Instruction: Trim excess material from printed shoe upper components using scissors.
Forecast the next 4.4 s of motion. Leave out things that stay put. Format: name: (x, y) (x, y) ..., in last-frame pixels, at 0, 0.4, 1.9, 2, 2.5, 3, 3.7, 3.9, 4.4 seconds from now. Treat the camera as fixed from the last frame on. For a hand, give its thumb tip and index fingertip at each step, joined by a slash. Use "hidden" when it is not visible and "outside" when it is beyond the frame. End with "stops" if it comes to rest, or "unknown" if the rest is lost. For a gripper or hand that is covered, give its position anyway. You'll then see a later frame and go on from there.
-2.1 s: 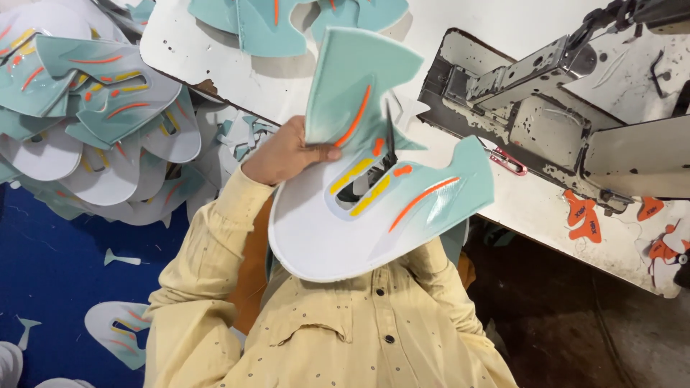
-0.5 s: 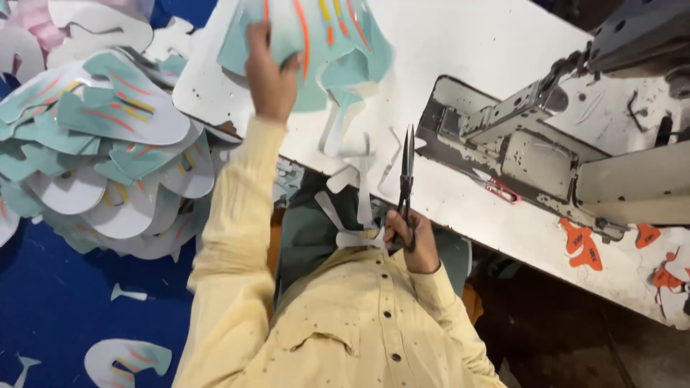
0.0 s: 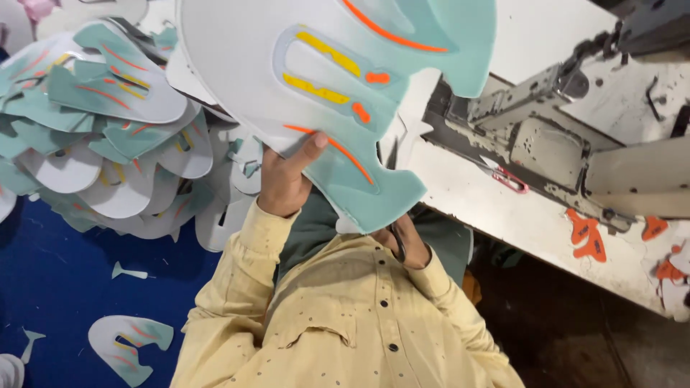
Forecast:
black scissors: (397, 235) (400, 174) (399, 188) (398, 188) (398, 185) (394, 181) (400, 188) (399, 181) (393, 141)
white and teal shoe upper: (334, 86) (362, 97) (393, 127) (392, 127) (393, 132) (390, 137) (393, 157) (392, 150) (394, 148)
left hand: (318, 149)/(326, 134) (345, 153)/(349, 140) (351, 155)/(352, 136) (351, 155)/(351, 134) (352, 162)/(352, 139) (352, 141)/(354, 123) (366, 145)/(362, 114) (361, 140)/(359, 115) (355, 145)/(352, 118)
right hand: (378, 230)/(374, 212) (381, 219)/(376, 206) (394, 226)/(387, 216) (392, 223)/(388, 217) (387, 219)/(391, 223) (384, 211)/(386, 218) (383, 218)/(382, 218) (385, 217)/(384, 218) (383, 200)/(374, 187)

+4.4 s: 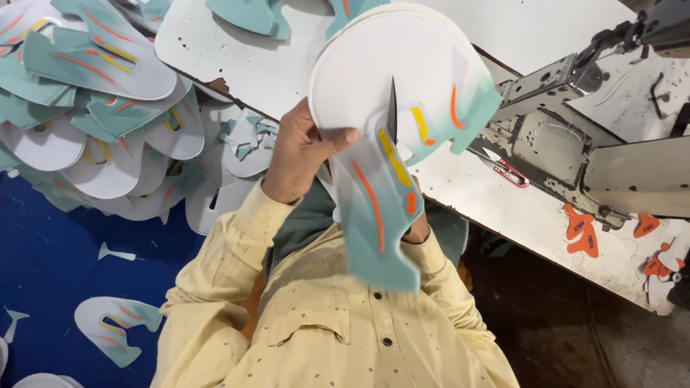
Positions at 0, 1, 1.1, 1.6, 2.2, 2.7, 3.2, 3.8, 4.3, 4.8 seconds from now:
black scissors: (392, 127) (395, 128) (394, 128) (393, 130) (400, 124) (409, 137) (405, 138) (404, 147) (408, 159) (397, 153)
white and teal shoe upper: (399, 140) (427, 134) (425, 136) (434, 125) (420, 98) (421, 120) (416, 127) (410, 134) (409, 166) (381, 178)
left hand: (354, 133)/(350, 103) (353, 151)/(349, 125) (344, 138)/(340, 110) (354, 147)/(351, 106) (367, 127)/(363, 109) (373, 139)/(373, 125) (373, 149)/(378, 136) (372, 158)/(377, 149) (362, 166)/(367, 153) (343, 163)/(352, 145)
right hand: (380, 189)/(371, 175) (381, 209)/(374, 211) (380, 211)/(376, 214) (383, 207)/(377, 195) (392, 200)/(385, 183) (419, 211)/(412, 195) (426, 215)/(416, 198) (414, 194)/(399, 174) (414, 185)/(400, 167) (411, 192)/(405, 183)

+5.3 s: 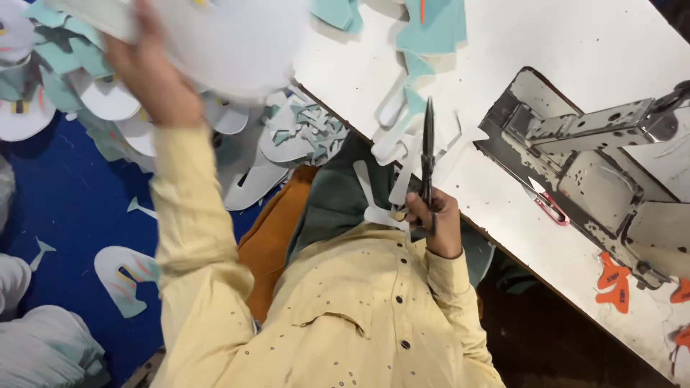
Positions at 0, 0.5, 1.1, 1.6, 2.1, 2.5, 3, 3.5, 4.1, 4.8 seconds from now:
black scissors: (427, 167) (432, 177) (426, 138) (331, 167) (424, 216) (420, 221) (445, 165) (439, 171) (446, 185) (451, 184)
white and teal shoe upper: (210, 27) outside stops
white and teal shoe upper: (388, 13) outside outside outside (444, 56) (433, 61) (443, 85) (449, 86) (464, 107) (469, 119)
left hand: (158, 27)/outside outside outside (241, 121)/(197, 78) (396, 124)/(392, 98) (397, 132)/(396, 111) (407, 150)/(408, 129) (404, 141)/(406, 124) (405, 133)/(406, 121) (413, 142)/(413, 132)
right hand: (408, 195)/(410, 205) (413, 202)/(412, 212) (414, 158)/(433, 169) (330, 174)/(338, 170) (404, 221)/(399, 207) (408, 224)/(395, 204) (410, 218)/(402, 200) (419, 218)/(414, 207) (433, 215)/(425, 215) (437, 221)/(429, 220)

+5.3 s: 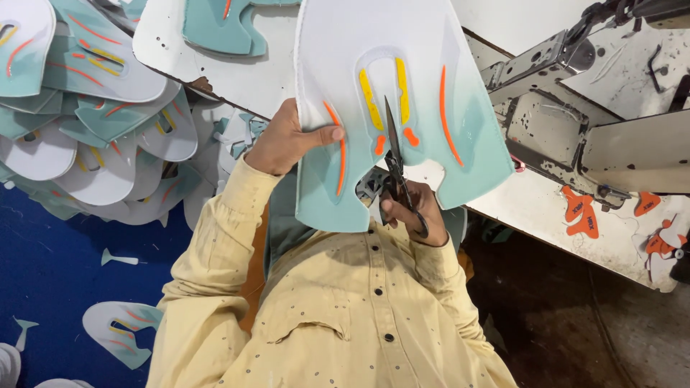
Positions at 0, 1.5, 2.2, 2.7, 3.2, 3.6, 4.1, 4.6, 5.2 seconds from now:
black scissors: (395, 165) (383, 169) (387, 170) (392, 165) (394, 119) (392, 124) (383, 123) (388, 130) (402, 123)
white and teal shoe upper: (388, 106) (380, 123) (376, 129) (388, 149) (399, 143) (404, 146) (413, 127) (420, 123) (400, 106)
left hand: (342, 135)/(343, 123) (340, 125)/(334, 87) (344, 105)/(336, 70) (358, 131)/(356, 97) (352, 133)/(344, 92) (343, 133)/(340, 99) (330, 126)/(326, 92) (350, 130)/(348, 100) (358, 124)/(354, 105)
right hand: (385, 205)/(387, 207) (374, 206)/(374, 211) (378, 203)/(377, 210) (379, 199)/(373, 188) (391, 192)/(390, 167) (373, 199)/(369, 197) (374, 205)/(371, 204) (385, 201)/(385, 178) (393, 190)/(377, 180)

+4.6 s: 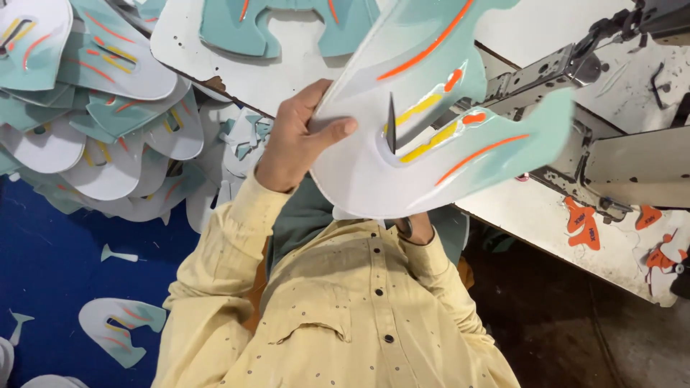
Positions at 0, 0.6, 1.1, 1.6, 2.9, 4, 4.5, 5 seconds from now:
black scissors: (391, 131) (406, 126) (402, 125) (404, 135) (405, 139) (373, 154) (390, 160) (391, 162)
white and teal shoe upper: (425, 125) (405, 107) (403, 109) (403, 124) (384, 158) (70, 31) (8, 40) (8, 40)
white and teal shoe upper: (286, 16) (286, 16) (286, 16) (286, 16) (286, 16) (286, 16) outside outside
left hand: (355, 129)/(353, 100) (363, 124)/(359, 106) (365, 130)/(365, 112) (367, 144)/(371, 128) (349, 141)/(358, 116) (11, 49)/outside (265, 0)/outside (269, 78)/(247, 60)
right hand: (387, 202)/(388, 179) (396, 191)/(379, 181) (399, 185)/(382, 175) (403, 185)/(383, 173) (404, 176)/(393, 160) (365, 185)/(369, 193) (378, 188)/(378, 198) (378, 186)/(375, 196)

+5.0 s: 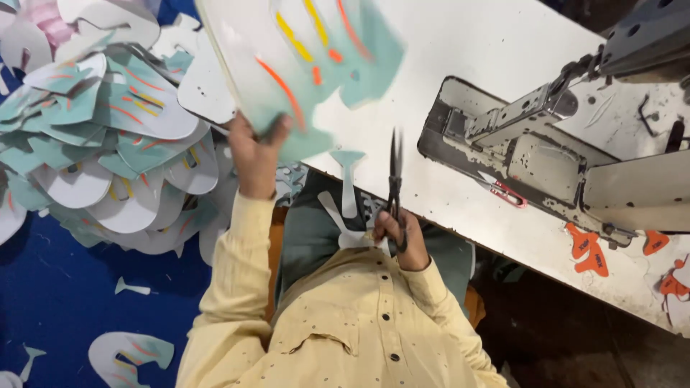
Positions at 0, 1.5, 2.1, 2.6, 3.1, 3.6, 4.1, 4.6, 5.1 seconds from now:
white and teal shoe upper: (304, 48) (353, 121) (363, 130) (371, 131) (381, 143) (388, 141) (391, 158) (391, 168) (390, 174)
left hand: (286, 118)/(268, 103) (325, 166)/(318, 144) (340, 174)/(336, 149) (338, 162)/(336, 153) (346, 167)/(343, 156) (347, 158)/(347, 139) (350, 168)/(350, 156) (353, 180)/(353, 164) (356, 149)/(350, 125)
right hand: (383, 215)/(380, 225) (389, 241)/(385, 222) (389, 235)/(389, 217) (401, 246)/(400, 231) (396, 237)/(383, 225) (391, 234)/(393, 241) (387, 232)/(389, 236) (385, 235)/(385, 238) (387, 228)/(382, 223)

